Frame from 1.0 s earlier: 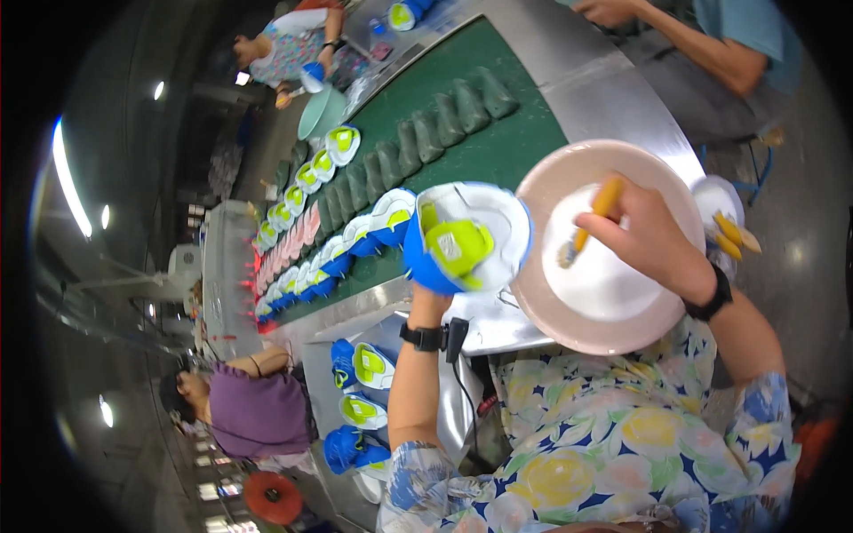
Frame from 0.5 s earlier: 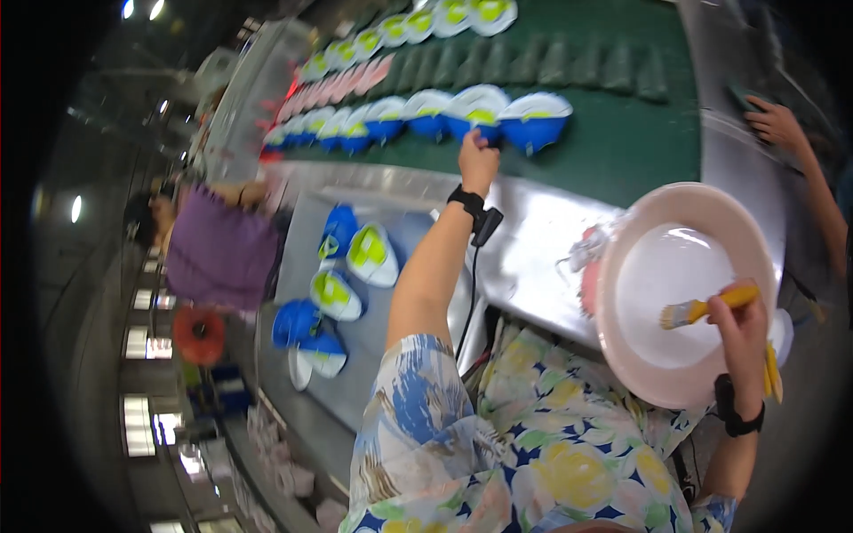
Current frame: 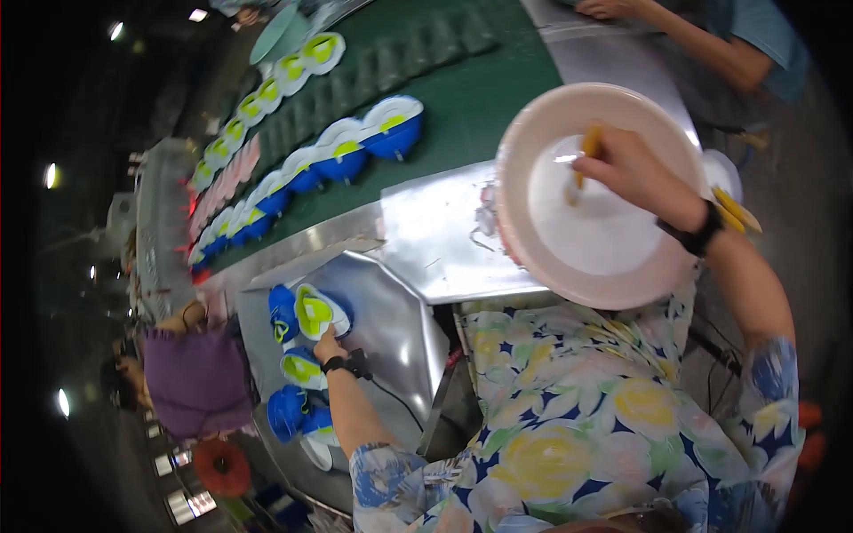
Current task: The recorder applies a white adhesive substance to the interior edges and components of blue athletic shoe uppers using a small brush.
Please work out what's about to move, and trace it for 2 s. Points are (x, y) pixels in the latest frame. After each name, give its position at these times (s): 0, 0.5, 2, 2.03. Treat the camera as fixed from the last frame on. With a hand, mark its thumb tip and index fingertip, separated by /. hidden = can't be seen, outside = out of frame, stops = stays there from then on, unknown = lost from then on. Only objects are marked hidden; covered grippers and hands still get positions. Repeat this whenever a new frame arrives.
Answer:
blue shoe upper with lime tongue: (320, 312) (393, 286) (509, 161) (509, 163)
small yellow-handled brush: (584, 163) (558, 215) (597, 177) (596, 181)
left hand: (329, 323)/(327, 324) (379, 317)/(381, 305) (469, 175)/(421, 137) (458, 173)/(407, 138)
right hand: (578, 168)/(589, 159) (560, 227)/(565, 212) (604, 161)/(601, 169) (601, 167)/(598, 173)

